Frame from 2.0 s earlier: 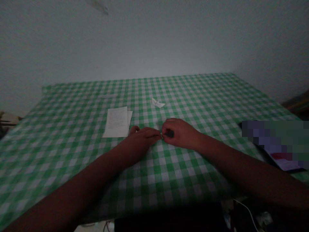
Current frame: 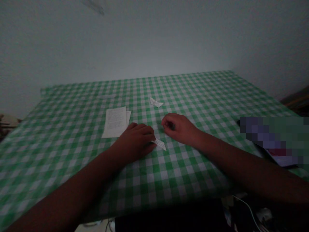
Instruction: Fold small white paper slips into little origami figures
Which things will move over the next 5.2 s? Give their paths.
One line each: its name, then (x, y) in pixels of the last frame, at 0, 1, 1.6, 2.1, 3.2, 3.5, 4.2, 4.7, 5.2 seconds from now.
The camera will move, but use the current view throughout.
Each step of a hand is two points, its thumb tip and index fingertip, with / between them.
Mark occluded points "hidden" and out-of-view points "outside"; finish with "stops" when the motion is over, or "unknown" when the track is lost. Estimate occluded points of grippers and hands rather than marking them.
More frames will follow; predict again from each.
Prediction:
left hand: (154, 145)/(155, 142) (150, 150)/(159, 146) (148, 150)/(160, 146) (147, 151)/(157, 147) (146, 151)/(159, 146) (151, 148)/(160, 145) (156, 142)/(159, 136) stops
right hand: (166, 128)/(164, 128) (162, 141)/(163, 141) (161, 142)/(162, 140) (161, 151)/(162, 140) (160, 140)/(163, 138) (161, 141)/(164, 138) (161, 138)/(164, 137) (159, 133)/(163, 133) (162, 123)/(159, 115)

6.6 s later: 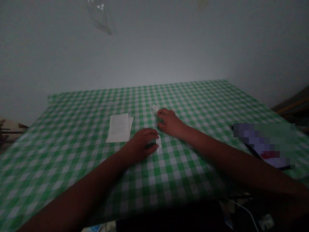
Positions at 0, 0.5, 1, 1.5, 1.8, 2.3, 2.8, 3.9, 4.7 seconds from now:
narrow folded white paper piece: (158, 143) (159, 143) (159, 144) (160, 131) (161, 130) (160, 129) (160, 132) (157, 135) (157, 136)
white origami figure with pointed tips: (156, 110) (151, 130) (151, 128) (155, 133) (157, 137) (160, 139) (162, 140) (162, 142) (161, 143)
left hand: (158, 145)/(161, 139) (150, 135)/(155, 127) (148, 131)/(150, 127) (152, 136)/(153, 128) (154, 140)/(156, 129) (156, 140)/(154, 123) (155, 139)/(153, 123) (155, 140)/(154, 126) (155, 141)/(154, 127)
right hand: (159, 122)/(155, 119) (160, 137)/(154, 137) (164, 142)/(155, 142) (163, 134)/(163, 135) (163, 130)/(162, 133) (162, 127)/(162, 131) (161, 130)/(160, 134) (162, 136)/(159, 138) (161, 137)/(157, 139)

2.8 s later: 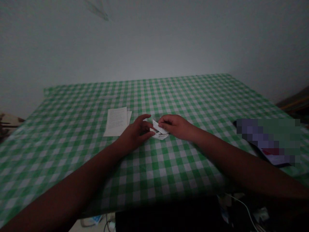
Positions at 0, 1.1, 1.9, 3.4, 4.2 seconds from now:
left hand: (154, 134)/(152, 118) (153, 135)/(153, 121) (153, 136)/(153, 122) (154, 137)/(157, 125) (154, 132)/(152, 128)
right hand: (160, 125)/(159, 129) (160, 131)/(157, 133) (160, 133)/(155, 134) (160, 133)/(156, 132) (155, 133)/(159, 130)

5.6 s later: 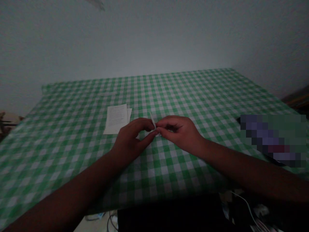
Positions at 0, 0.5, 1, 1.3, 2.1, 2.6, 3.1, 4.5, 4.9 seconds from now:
narrow folded white paper piece: (154, 123) (153, 123) (155, 125) (157, 124) (156, 124) (156, 121) (156, 121) (157, 127) (156, 130)
left hand: (157, 133)/(154, 132) (156, 134)/(155, 132) (153, 134)/(154, 128) (154, 133)/(156, 127) (155, 131)/(154, 127) (154, 130)/(155, 125) (154, 130)/(155, 127) (156, 136)/(158, 133) (156, 136)/(157, 133)
right hand: (157, 131)/(155, 128) (157, 130)/(155, 130) (158, 131)/(156, 129) (161, 130)/(158, 131) (159, 131)/(159, 133) (159, 130)/(159, 131) (159, 127)/(159, 128) (163, 127)/(158, 126) (162, 129)/(157, 130)

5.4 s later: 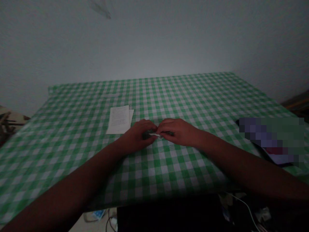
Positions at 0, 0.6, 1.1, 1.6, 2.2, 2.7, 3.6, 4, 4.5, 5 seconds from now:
narrow folded white paper piece: (156, 134) (159, 133) (159, 131) (159, 133) (159, 132) (159, 133) (159, 131) (160, 132) (156, 125) (160, 111)
white origami figure with pointed tips: (158, 135) (159, 136) (159, 134) (159, 136) (161, 136) (160, 137) (160, 134) (160, 135) (157, 127) (160, 113)
left hand: (157, 138)/(158, 134) (154, 138)/(158, 135) (156, 139)/(158, 133) (156, 141)/(157, 136) (158, 140)/(157, 139) (156, 141)/(155, 141) (153, 138)/(156, 138) (153, 139)/(154, 141) (147, 131)/(152, 126) (144, 128)/(136, 121)
right hand: (160, 135)/(158, 137) (164, 136)/(161, 137) (166, 137)/(160, 135) (164, 138)/(161, 139) (165, 138)/(163, 140) (165, 138)/(161, 137) (168, 137)/(162, 133) (168, 137)/(163, 134) (164, 129)/(160, 128) (165, 118)/(160, 115)

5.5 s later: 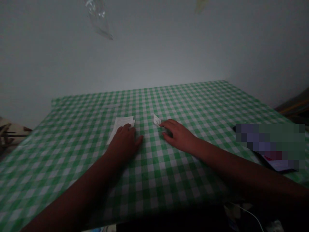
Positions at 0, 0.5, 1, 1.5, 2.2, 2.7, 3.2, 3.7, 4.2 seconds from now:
white printed paper slip: (122, 127) (122, 127) (123, 126) (124, 127) (130, 128) (149, 134) (151, 139) (150, 137) (157, 147)
left hand: (142, 136)/(136, 131) (138, 135)/(134, 133) (130, 134)/(133, 133) (130, 133)/(133, 130) (129, 129)/(133, 124) (152, 145)/(157, 137) (154, 147)/(156, 131) (158, 148)/(156, 131) (154, 148)/(158, 138)
right hand: (163, 134)/(157, 127) (162, 135)/(158, 133) (162, 137)/(157, 135) (163, 136)/(158, 131) (165, 135)/(158, 130) (167, 139)/(154, 138) (164, 143)/(151, 139) (162, 147)/(151, 146) (157, 147)/(158, 144)

